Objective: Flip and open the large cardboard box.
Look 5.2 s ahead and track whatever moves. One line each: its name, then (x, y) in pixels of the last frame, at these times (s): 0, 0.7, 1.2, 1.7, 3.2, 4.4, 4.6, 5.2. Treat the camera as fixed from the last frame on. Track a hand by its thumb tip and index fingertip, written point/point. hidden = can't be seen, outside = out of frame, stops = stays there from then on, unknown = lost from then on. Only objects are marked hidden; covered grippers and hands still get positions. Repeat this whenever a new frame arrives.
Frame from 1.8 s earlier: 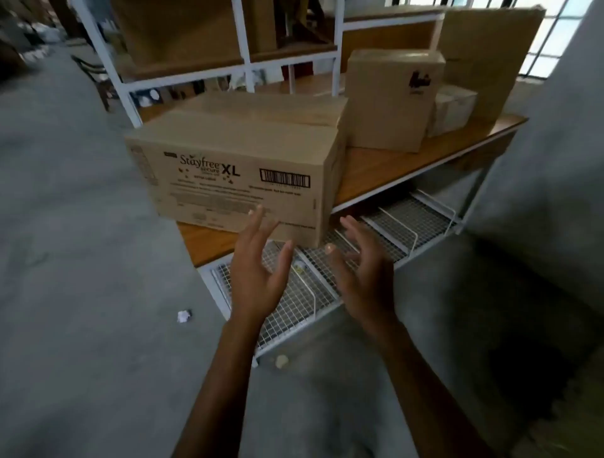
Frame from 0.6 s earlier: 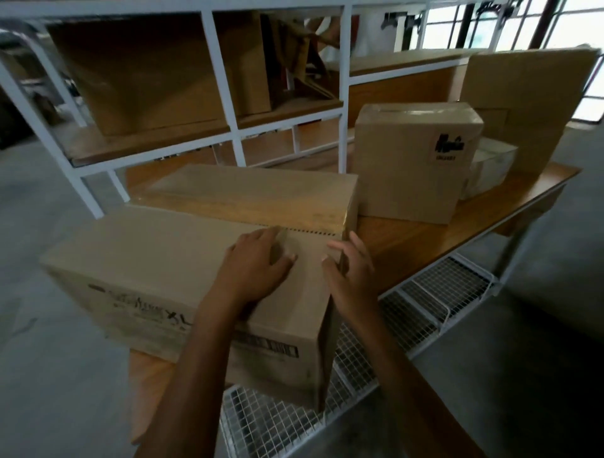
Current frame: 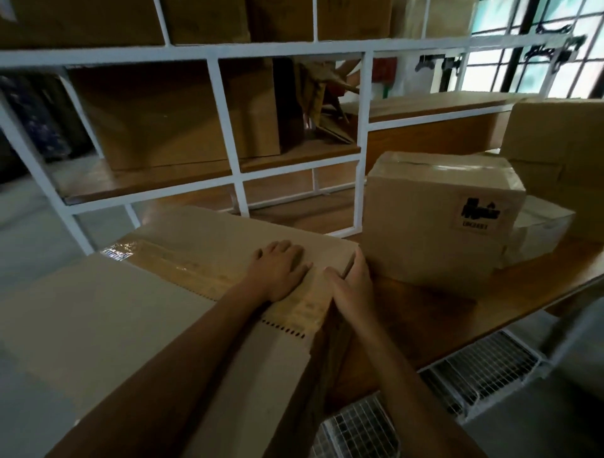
large Stayfree XL cardboard box: (189, 326) (228, 352) (208, 414) (202, 434) outside outside outside outside
left hand: (308, 261)/(300, 248) (248, 302)/(237, 292) (126, 441)/(117, 420) outside outside outside outside outside
right hand: (326, 267)/(356, 245) (332, 265)/(354, 267) (331, 344)/(379, 347) (349, 402)/(375, 390) (360, 457)/(348, 422) outside/(135, 425) outside/(145, 407) outside/(145, 430)

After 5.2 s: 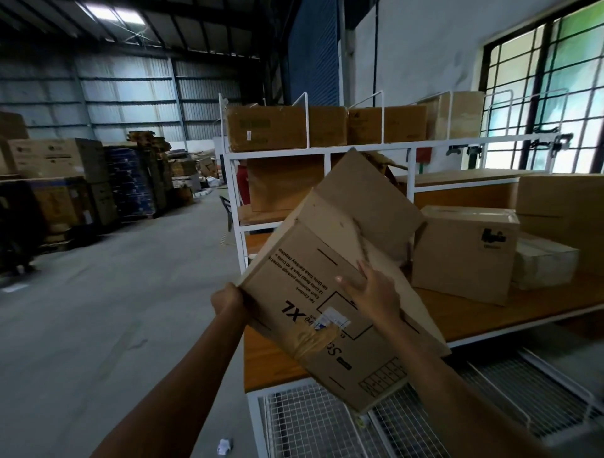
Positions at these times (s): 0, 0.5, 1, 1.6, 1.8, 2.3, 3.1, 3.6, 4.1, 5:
large Stayfree XL cardboard box: (342, 288) (318, 304) (313, 317) (316, 310) (320, 302) (319, 295) (317, 309) (316, 303) (319, 293) (319, 302)
left hand: (233, 286)/(241, 291) (252, 257)/(241, 262) (290, 317)/(276, 304) (310, 312)/(293, 297) (318, 304)/(298, 290) (310, 287)/(297, 264) (209, 303)/(192, 302) (258, 283)/(254, 294) (253, 254)/(247, 255) (278, 303)/(283, 290)
right hand: (336, 275)/(358, 262) (317, 304)/(331, 292) (309, 329)/(321, 304) (325, 302)/(321, 302) (326, 294)/(322, 291) (315, 268)/(313, 265) (248, 313)/(241, 305) (292, 291)/(296, 279) (305, 256)/(314, 236) (331, 275)/(350, 282)

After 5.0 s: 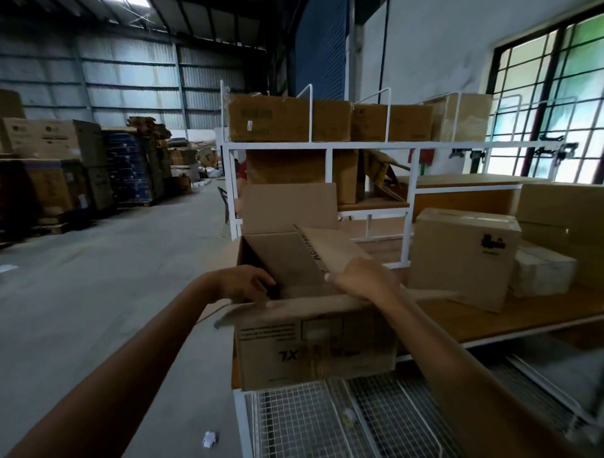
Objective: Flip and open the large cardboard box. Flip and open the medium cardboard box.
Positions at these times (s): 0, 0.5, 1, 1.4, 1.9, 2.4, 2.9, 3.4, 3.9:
large Stayfree XL cardboard box: (313, 302) (312, 306) (309, 285) (310, 285) (305, 289) (313, 292) (255, 299) stops
left hand: (270, 301)/(276, 287) (303, 316)/(294, 305) (360, 264)/(364, 267) (400, 290)/(388, 295) (399, 298)/(386, 302) (393, 275)/(384, 279) (475, 236)/(468, 229) (482, 216)/(480, 214) (469, 212)/(467, 216)
right hand: (327, 275)/(347, 284) (328, 320)/(332, 305) (365, 262)/(362, 252) (384, 287)/(383, 285) (397, 288)/(398, 274) (399, 286)/(395, 281) (499, 248)/(497, 232) (524, 222)/(518, 221) (490, 220)/(488, 219)

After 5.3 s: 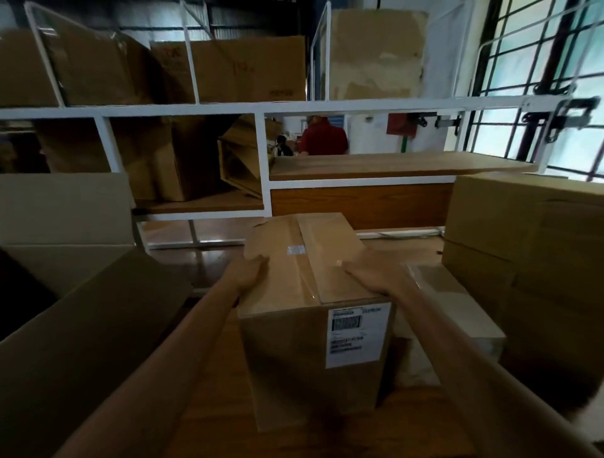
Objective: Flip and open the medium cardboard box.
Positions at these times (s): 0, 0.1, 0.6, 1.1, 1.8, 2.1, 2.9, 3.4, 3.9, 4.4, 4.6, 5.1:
medium brown cardboard box with battery label: (313, 316) (313, 315) (283, 313) (270, 341) (252, 395) (261, 411) (265, 323) (278, 315) (264, 318) (249, 372) (258, 367) (256, 368)
left hand: (265, 252)/(262, 261) (262, 254)/(260, 266) (214, 293)/(205, 276) (176, 375)/(160, 333) (112, 382)/(161, 378) (132, 280)/(172, 287) (232, 244)/(237, 251) (231, 221)/(236, 233) (188, 186)/(212, 205) (150, 291)/(166, 293) (171, 342)/(181, 320) (222, 329)/(216, 277)
right hand: (334, 257)/(351, 260) (337, 261)/(353, 259) (319, 323)/(364, 286) (306, 426)/(374, 368) (299, 398)/(330, 368) (340, 302)/(329, 297) (302, 248)/(304, 256) (312, 226)/(318, 230) (324, 193)/(318, 211) (322, 291)/(306, 299) (330, 336)/(313, 334) (266, 321)/(276, 313)

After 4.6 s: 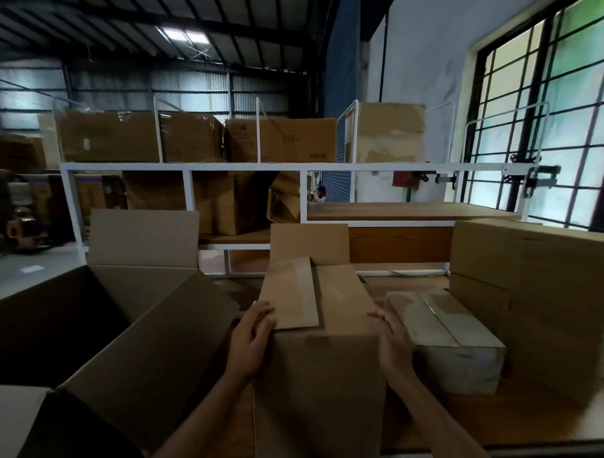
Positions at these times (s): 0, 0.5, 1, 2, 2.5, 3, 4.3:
medium brown cardboard box with battery label: (318, 349) (315, 351) (312, 353) (309, 343) (311, 354) (309, 351) (263, 348)
left hand: (274, 315)/(275, 305) (310, 305)/(302, 275) (222, 288)/(219, 282) (274, 265)/(278, 269) (324, 311)/(323, 302) (326, 338)/(310, 287) (241, 332)/(216, 321)
right hand: (377, 316)/(365, 315) (330, 308)/(335, 306) (331, 309)/(335, 309) (344, 288)/(369, 266) (368, 300)/(365, 310) (325, 339)/(315, 327) (286, 330)/(302, 323)

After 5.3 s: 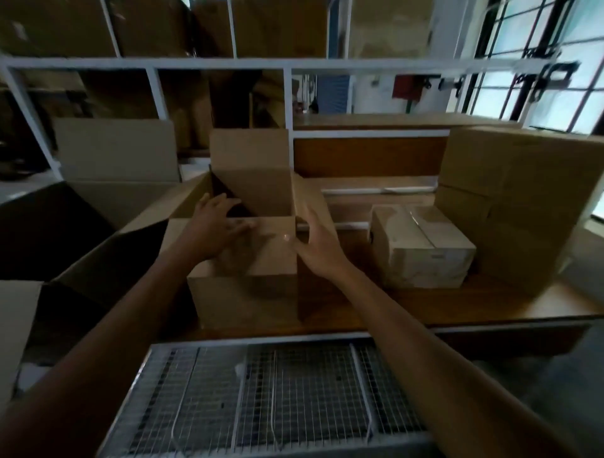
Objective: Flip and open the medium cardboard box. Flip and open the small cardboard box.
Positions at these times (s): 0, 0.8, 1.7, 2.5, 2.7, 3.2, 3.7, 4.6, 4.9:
small pale cardboard box: (422, 246) (422, 246) (422, 246) (412, 246) (410, 246) (403, 234) (398, 215) (417, 219) (427, 234)
left hand: (256, 221)/(240, 206) (504, 366)/(464, 333) (416, 238)/(408, 233) (401, 213)/(385, 219) (393, 218)/(388, 222) (378, 204)/(370, 212) (358, 208)/(372, 211) (389, 197)/(377, 192) (406, 232)/(387, 219)
right hand: (286, 235)/(305, 203) (527, 369)/(529, 338) (458, 239)/(456, 235) (427, 220)/(435, 218) (425, 220)/(430, 216) (423, 215)/(426, 207) (421, 236)/(435, 223) (455, 212)/(460, 201) (468, 246)/(474, 231)

